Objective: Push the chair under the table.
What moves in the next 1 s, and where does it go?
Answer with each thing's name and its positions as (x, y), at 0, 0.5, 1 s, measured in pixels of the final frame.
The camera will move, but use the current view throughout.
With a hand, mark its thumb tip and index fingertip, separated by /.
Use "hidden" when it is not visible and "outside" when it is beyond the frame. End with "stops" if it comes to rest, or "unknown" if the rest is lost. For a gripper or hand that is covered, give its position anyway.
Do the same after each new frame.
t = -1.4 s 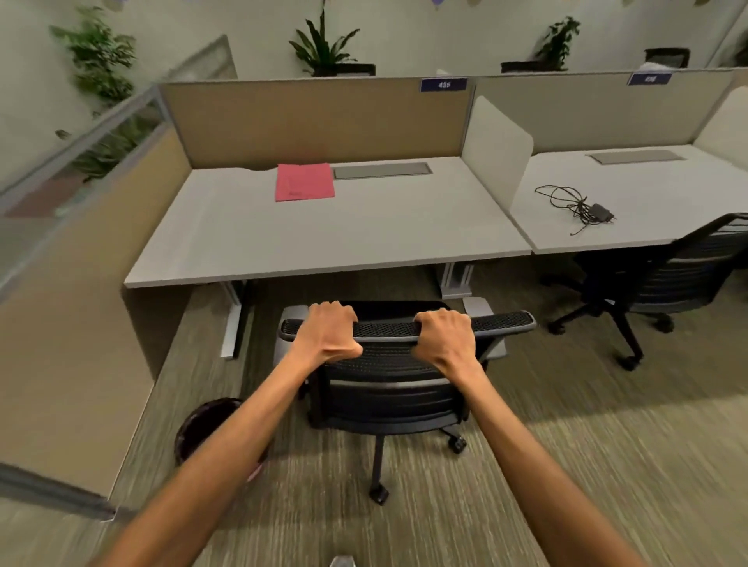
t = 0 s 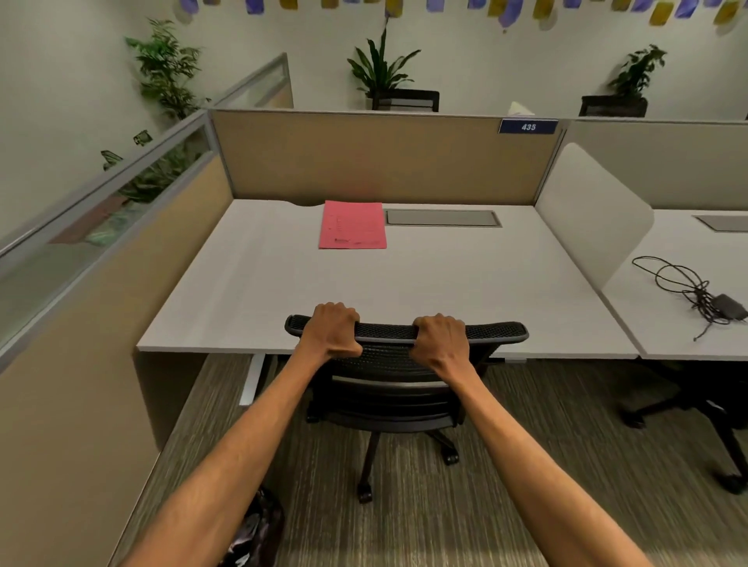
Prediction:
left hand: (353, 345)/(347, 335) (383, 344)/(354, 335) (368, 278)/(333, 243)
right hand: (425, 343)/(422, 342) (412, 341)/(415, 328) (413, 302)/(427, 314)

